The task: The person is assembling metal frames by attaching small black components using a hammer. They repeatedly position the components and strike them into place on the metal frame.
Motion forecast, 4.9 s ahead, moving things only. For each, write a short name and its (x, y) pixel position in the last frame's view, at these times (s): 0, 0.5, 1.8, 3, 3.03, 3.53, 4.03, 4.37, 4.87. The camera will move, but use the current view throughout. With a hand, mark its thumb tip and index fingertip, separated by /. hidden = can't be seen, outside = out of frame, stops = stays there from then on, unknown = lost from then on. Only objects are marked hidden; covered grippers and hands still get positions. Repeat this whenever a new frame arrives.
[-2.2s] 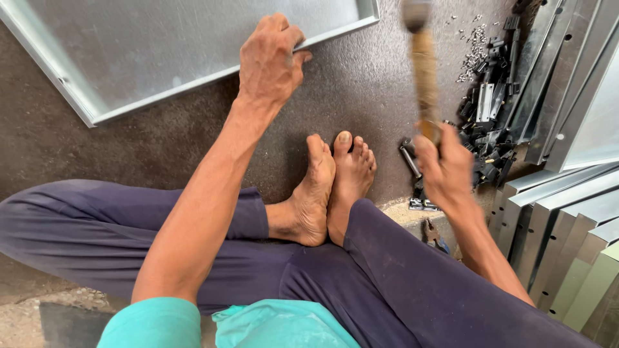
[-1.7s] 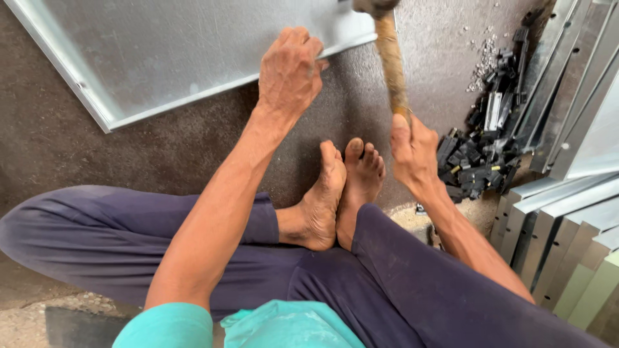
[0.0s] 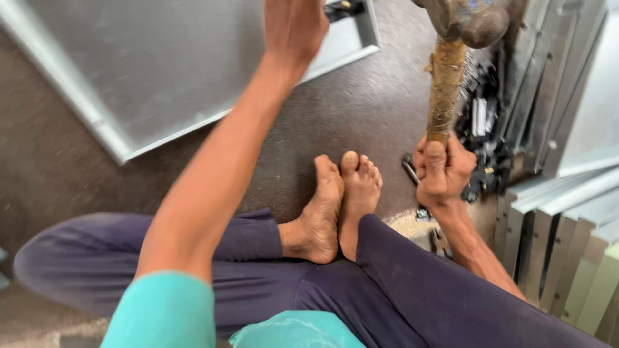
wooden-handled hammer: (447, 77) (534, 98) (397, 64) (407, 116) (411, 112) (423, 117) (433, 130) (440, 138) (440, 138)
shallow galvanized metal tray: (174, 53) (174, 53) (174, 53) (174, 53) (174, 53) (174, 53) outside (183, 65) (209, 85)
black latch with brass pin: (343, 10) (343, 10) (343, 10) (326, 22) (331, 7) (322, 6) (190, 19) (37, 35) (91, 68)
thick dark steel punch: hidden hidden outside (417, 160) stops
left hand: (311, 4)/(317, 13) (411, 176)/(409, 175) outside (335, 24)/(306, 15) (338, 25)/(309, 21) (305, 67)/(273, 45) outside (235, 172)/(220, 152) (307, 163)/(291, 156)
right hand: (434, 135)/(420, 144) (502, 159)/(477, 168) (399, 130)/(397, 152) (409, 160)/(410, 168) (414, 161)/(418, 169) (416, 152)/(422, 142) (399, 115)/(406, 83) (338, 137)/(337, 119) (502, 117)/(533, 96)

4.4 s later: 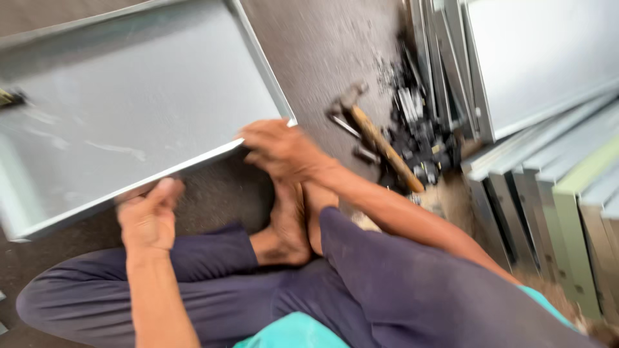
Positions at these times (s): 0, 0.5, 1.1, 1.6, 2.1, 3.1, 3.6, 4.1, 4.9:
wooden-handled hammer: (372, 133) (372, 133) (372, 133) (372, 133) (372, 133) (372, 133) (314, 90) (326, 66) (382, 103)
shallow galvanized metal tray: (135, 111) (158, 114) stops
black latch with brass pin: (10, 99) (56, 113) stops
black latch with brass pin: hidden hidden (233, 99) (230, 55) (241, 49) hidden hidden hidden hidden
left hand: (180, 188)/(164, 172) (258, 179)/(243, 175) (244, 108)/(235, 80) (224, 71)/(217, 52) (237, 59)/(232, 57) (246, 55)/(242, 54) unknown
right hand: (265, 145)/(255, 128) (424, 110)/(444, 87) (361, 91)/(365, 81) (364, 60)/(369, 60) (284, 45)/(289, 53) (361, 149)/(377, 131) (329, 122)/(335, 125) (337, 108)/(338, 123) (384, 147)/(383, 166)

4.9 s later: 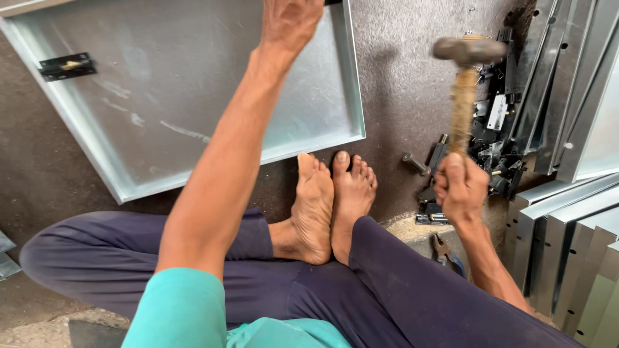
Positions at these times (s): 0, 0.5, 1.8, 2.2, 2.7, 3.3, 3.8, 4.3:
wooden-handled hammer: (464, 102) (607, 79) (443, 104) (443, 56) (453, 4) (434, 128) (434, 158) hidden
shallow galvanized metal tray: (193, 82) (193, 82) (193, 82) (193, 82) (193, 82) (193, 82) (193, 82) (210, 60)
black latch with brass pin: (67, 67) (67, 67) (67, 67) (67, 67) (67, 67) (67, 67) (67, 67) (33, 39)
thick dark steel punch: (416, 164) (416, 164) (379, 8) outside outside outside (424, 86) (424, 86)
right hand: (453, 158)/(441, 175) (529, 103)/(488, 112) (455, 152)/(448, 175) (462, 129)/(448, 144) (453, 85)/(435, 104) (438, 167)/(446, 176) (470, 71)/(479, 70) (373, 68)/(376, 56)

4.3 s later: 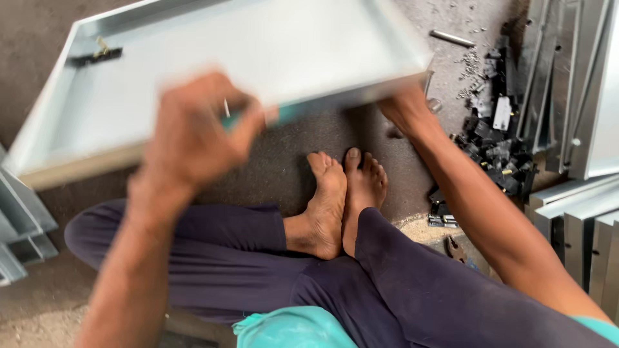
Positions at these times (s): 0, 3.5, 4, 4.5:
wooden-handled hammer: hidden (362, 55) (377, 54) (407, 58)
shallow galvanized metal tray: (222, 68) hidden hidden (250, 75)
black latch with brass pin: (97, 56) hidden hidden (158, 83)
black latch with brass pin: (321, 4) (321, 4) outside outside
right hand: (368, 72)/(370, 62) (392, 110)/(390, 134) (392, 101)/(394, 127) (402, 117)/(403, 137)

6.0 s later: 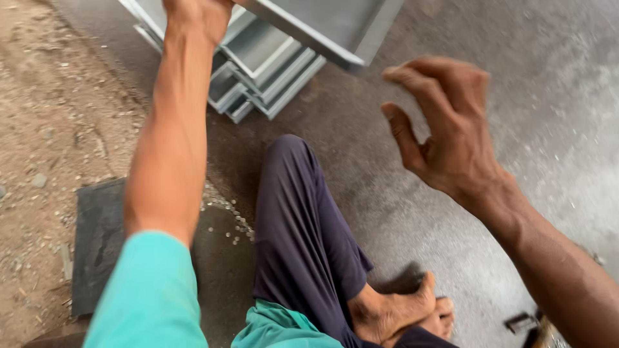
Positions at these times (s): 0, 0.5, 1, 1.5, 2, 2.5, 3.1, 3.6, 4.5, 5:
shallow galvanized metal tray: (324, 15) (304, 2) outside hidden hidden hidden hidden hidden hidden hidden
shallow galvanized metal tray: outside outside outside outside outside (588, 211) (615, 252) stops
black latch with brass pin: hidden hidden hidden hidden hidden hidden hidden hidden (582, 233) (474, 209)
right hand: (389, 116)/(390, 86) (394, 124)/(394, 120) (518, 178)/(519, 174) outside outside (475, 278)/(481, 267) outside outside (568, 333)/(573, 335) (570, 342)/(565, 340)

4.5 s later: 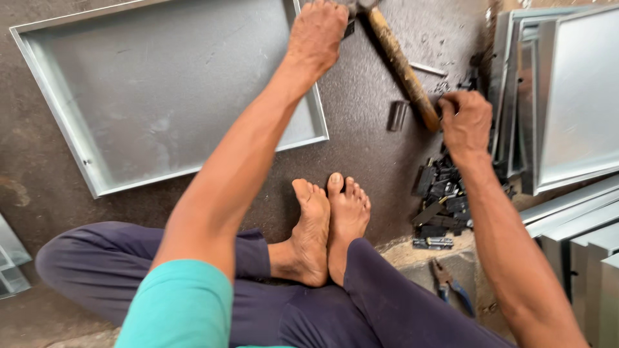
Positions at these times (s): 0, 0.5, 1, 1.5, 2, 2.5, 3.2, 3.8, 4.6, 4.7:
wooden-handled hammer: (397, 58) (397, 58) (397, 58) (397, 58) (397, 58) (401, 92) (356, 121) (348, 123) (397, 166) (396, 160)
black latch with brass pin: (348, 24) (258, 112) (297, 114) (301, 110) (320, 109) (328, 104) stops
left hand: (337, 30)/(342, 18) (271, 122)/(261, 103) (290, 117)/(292, 114) (298, 119)/(296, 110) (313, 114)/(309, 108) (320, 108)/(317, 104) (315, 108)/(312, 107) (315, 105)/(309, 108) (336, 61)/(338, 59) (327, 72)/(329, 69)
right hand: (440, 99)/(445, 96) (436, 110)/(434, 112) (325, 136)/(327, 131) (327, 101)/(330, 98) (328, 115)/(339, 117) (391, 100)/(409, 92) (383, 163)/(383, 176) (369, 168)/(379, 183) (407, 211)/(411, 218) (405, 206)/(407, 212)

